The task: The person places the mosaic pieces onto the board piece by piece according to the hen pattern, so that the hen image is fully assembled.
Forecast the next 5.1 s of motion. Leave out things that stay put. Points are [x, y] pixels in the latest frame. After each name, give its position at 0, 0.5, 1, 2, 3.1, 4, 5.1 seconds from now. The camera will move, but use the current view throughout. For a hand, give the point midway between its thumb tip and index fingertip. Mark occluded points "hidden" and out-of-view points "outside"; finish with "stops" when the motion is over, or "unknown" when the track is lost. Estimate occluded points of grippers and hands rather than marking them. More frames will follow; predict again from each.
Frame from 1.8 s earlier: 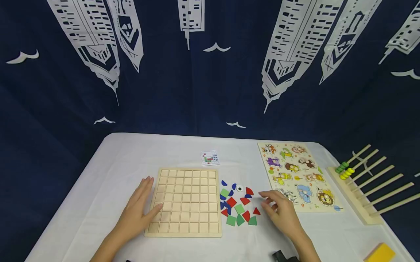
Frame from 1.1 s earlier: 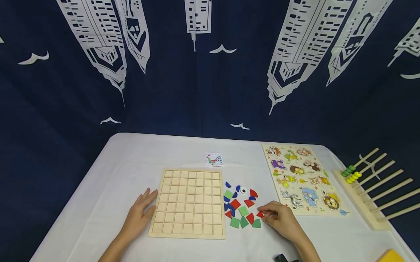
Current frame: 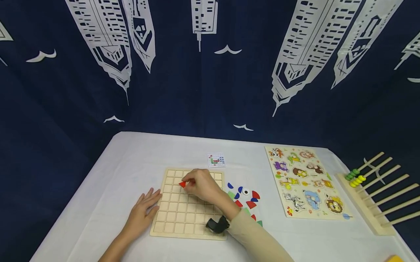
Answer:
red triangle tile: [182, 185] [168, 187] stops
white eye tile: [246, 192] [246, 192] [246, 192] [246, 192] [244, 193] [232, 187] [176, 188]
right hand: [190, 185] [173, 188] [175, 188] [253, 189] [250, 192] [236, 188] [181, 188]

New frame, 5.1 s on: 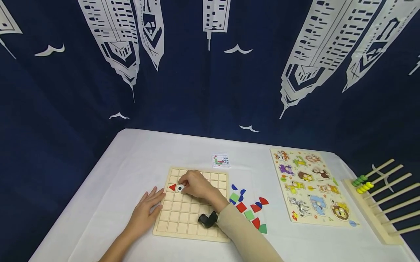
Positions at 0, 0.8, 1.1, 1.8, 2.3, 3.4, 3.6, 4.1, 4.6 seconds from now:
red quarter-circle tile: hidden [264, 200] [264, 200] [262, 194] [255, 184] [181, 180] stops
right hand: [185, 188] [228, 189] [268, 199] [266, 196] [259, 185] [186, 181] [187, 181] [221, 178] [258, 205]

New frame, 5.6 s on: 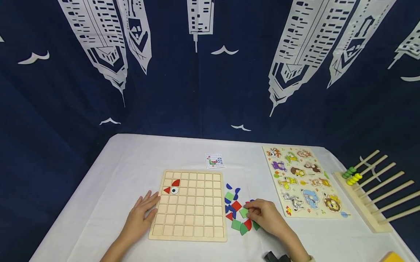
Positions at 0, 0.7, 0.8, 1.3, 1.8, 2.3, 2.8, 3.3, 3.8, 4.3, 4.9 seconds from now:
light green square tile: [243, 213] [223, 200] [207, 198] [175, 199] stops
light green square tile: [229, 196] [229, 196] [229, 196] [229, 196] [229, 196] [229, 196] [230, 196] [228, 194] [216, 191] [172, 208] [171, 209]
right hand: [249, 212] [230, 203] [215, 200] [182, 200] [180, 200] [221, 194] [236, 197] [236, 196] [224, 193] [182, 207] [180, 210]

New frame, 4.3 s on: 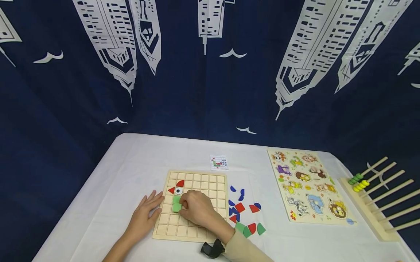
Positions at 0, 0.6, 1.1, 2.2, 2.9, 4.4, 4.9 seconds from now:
green quarter-circle tile: [247, 231] [247, 231] [247, 231] [247, 231] [247, 231] [173, 218] [174, 218]
right hand: [187, 208] [184, 210] [185, 211] [254, 218] [249, 235] [180, 220] [181, 220]

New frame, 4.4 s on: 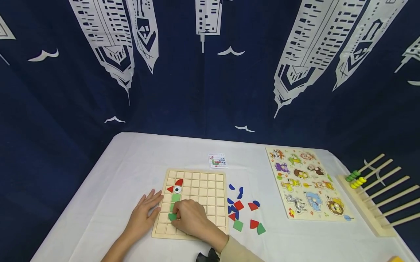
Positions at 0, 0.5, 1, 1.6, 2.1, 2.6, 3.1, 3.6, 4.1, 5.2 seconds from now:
dark green square tile: [238, 226] [238, 226] [238, 226] [238, 226] [238, 224] [199, 217] [184, 217] stops
green quarter-circle tile: [261, 229] [261, 229] [261, 229] [261, 229] [261, 229] [261, 229] [261, 229] [261, 229] hidden [259, 219]
right hand: [179, 219] [180, 219] [217, 220] [245, 227] [243, 226] [206, 218] [191, 219] [190, 220] [243, 223] [262, 223]

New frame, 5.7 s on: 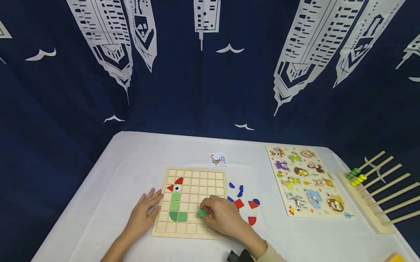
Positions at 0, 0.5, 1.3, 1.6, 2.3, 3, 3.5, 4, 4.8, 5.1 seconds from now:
green quarter-circle tile: [203, 213] [192, 217] stops
red quarter-circle tile: [252, 221] [252, 221] [252, 221] [252, 221] [252, 221] [249, 222] [247, 222] [231, 210] [184, 207] [185, 207]
right hand: [208, 215] [197, 217] [202, 212] [223, 204] [258, 219] [254, 222] [251, 223] [236, 212] [190, 208] [190, 208]

